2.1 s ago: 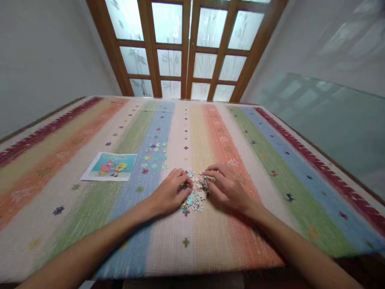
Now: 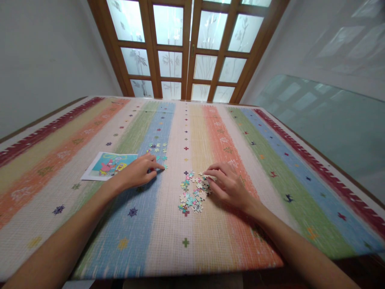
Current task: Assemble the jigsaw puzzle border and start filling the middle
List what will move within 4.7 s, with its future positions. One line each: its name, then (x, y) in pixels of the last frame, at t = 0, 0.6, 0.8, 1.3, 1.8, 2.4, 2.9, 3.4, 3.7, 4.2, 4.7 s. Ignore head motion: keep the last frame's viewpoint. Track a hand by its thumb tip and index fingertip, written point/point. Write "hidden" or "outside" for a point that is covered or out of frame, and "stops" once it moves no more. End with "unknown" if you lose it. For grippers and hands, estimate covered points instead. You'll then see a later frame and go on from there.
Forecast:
teal puzzle piece: hidden hidden hidden hidden (181, 193) (153, 177) stops
left hand: (155, 173)/(164, 173) (158, 170)/(165, 169) (167, 172)/(171, 173) (186, 187)/(191, 184) (179, 188)/(177, 193) (153, 173)/(147, 174) (170, 180)/(165, 182) (183, 197)/(182, 201) (181, 189)/(178, 194) (182, 193)/(180, 197) (182, 190)/(182, 194)
right hand: (210, 179)/(204, 177) (214, 180)/(208, 179) (208, 188)/(206, 185) (206, 183)/(206, 188) (201, 193)/(198, 194) (204, 188)/(204, 193) (198, 202)/(193, 199) (197, 209)/(194, 205) (198, 206)/(195, 204) (203, 202)/(199, 205) (201, 198)/(194, 197)

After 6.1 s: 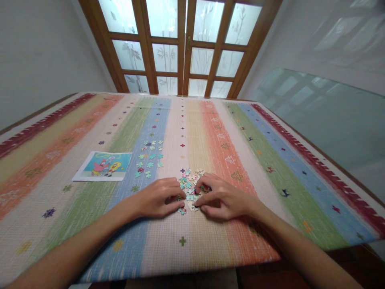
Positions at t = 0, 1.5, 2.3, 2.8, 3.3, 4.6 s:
turquoise puzzle piece: hidden hidden (163, 168) (161, 175) hidden (159, 175)
left hand: (184, 204)/(186, 203) (186, 198)/(185, 201) (162, 168)/(163, 168) (160, 173)/(161, 175) (161, 172)/(159, 170) (192, 213)/(188, 204)
right hand: (204, 208)/(197, 210) (201, 213)/(195, 214) (197, 213)/(199, 213) (198, 213)/(200, 214) (198, 214)/(194, 205) (199, 191)/(198, 196)

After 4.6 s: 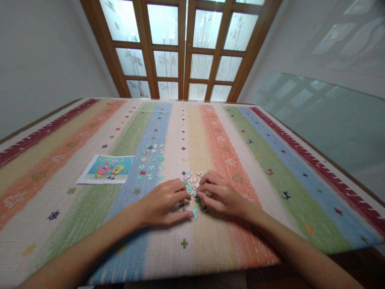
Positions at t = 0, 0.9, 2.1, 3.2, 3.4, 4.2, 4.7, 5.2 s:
turquoise puzzle piece: (195, 213) (174, 208) (136, 187) stops
left hand: (193, 215)/(189, 206) (173, 209)/(167, 209) (149, 171)/(140, 172) (183, 193)/(185, 195) (189, 197)/(190, 193) (147, 188)/(139, 193) (148, 188)/(138, 189) (144, 169)/(144, 174)
right hand: (200, 193)/(200, 199) (204, 185)/(205, 192) (210, 179)/(209, 183) (206, 182)/(207, 189) (202, 185)/(202, 191) (199, 191)/(195, 192) (194, 192)/(192, 193) (192, 191)/(192, 193)

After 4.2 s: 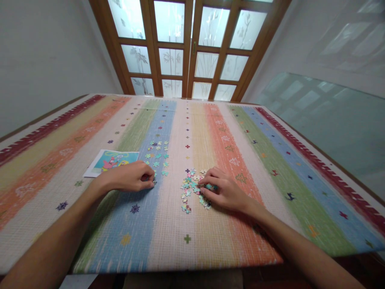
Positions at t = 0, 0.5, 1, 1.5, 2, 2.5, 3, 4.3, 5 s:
aqua puzzle piece: hidden hidden hidden hidden hidden (172, 173) (163, 180) stops
cream and dark puzzle piece: hidden hidden hidden hidden hidden hidden hidden (197, 193) (168, 144)
left hand: (152, 184)/(144, 188) (153, 183)/(143, 184) (149, 165)/(148, 169) (179, 176)/(180, 177) (192, 189)/(193, 188) (171, 173)/(170, 175) (163, 179)/(161, 180) (197, 197)/(196, 200) (167, 147)/(167, 149)
right hand: (203, 188)/(199, 189) (198, 189)/(196, 190) (196, 188)/(196, 190) (195, 188)/(194, 187) (214, 175)/(209, 176) (214, 175)/(209, 177) (213, 176)/(208, 179) (201, 195)/(202, 198) (207, 184)/(206, 188)

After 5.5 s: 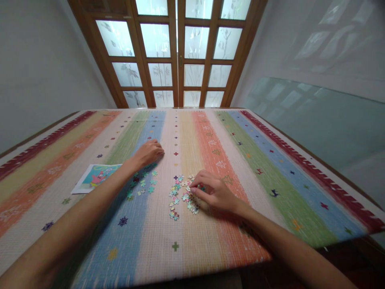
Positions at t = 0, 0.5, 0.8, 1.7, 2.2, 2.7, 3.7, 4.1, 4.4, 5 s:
left hand: (161, 153)/(160, 159) (161, 153)/(162, 157) (161, 151)/(163, 153) (138, 157)/(144, 156) (158, 186)/(168, 184) (177, 190)/(181, 185) (161, 157)/(159, 160) (165, 160)/(160, 159) (163, 155)/(158, 158) (138, 143)/(136, 148)
right hand: (193, 189)/(193, 193) (194, 188)/(193, 192) (194, 187)/(194, 190) (204, 176)/(202, 176) (203, 184)/(202, 184) (194, 184)/(192, 188) (195, 183)/(193, 186) (196, 184)/(193, 187) (196, 183)/(194, 186) (197, 180)/(195, 183)

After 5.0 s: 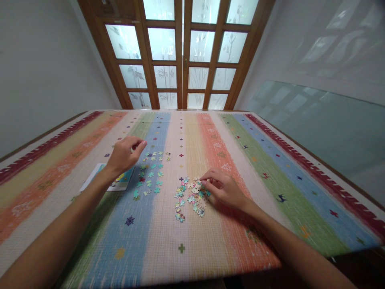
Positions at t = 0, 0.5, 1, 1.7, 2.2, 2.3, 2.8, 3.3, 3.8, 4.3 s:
left hand: (146, 144)/(143, 149) (137, 156)/(139, 157) (169, 192)/(175, 190) (184, 219)/(177, 222) (185, 223)/(177, 223) (185, 223)/(177, 224) (185, 221)/(174, 223) (186, 222)/(178, 222) (189, 223)/(177, 224) (184, 220)/(177, 222)

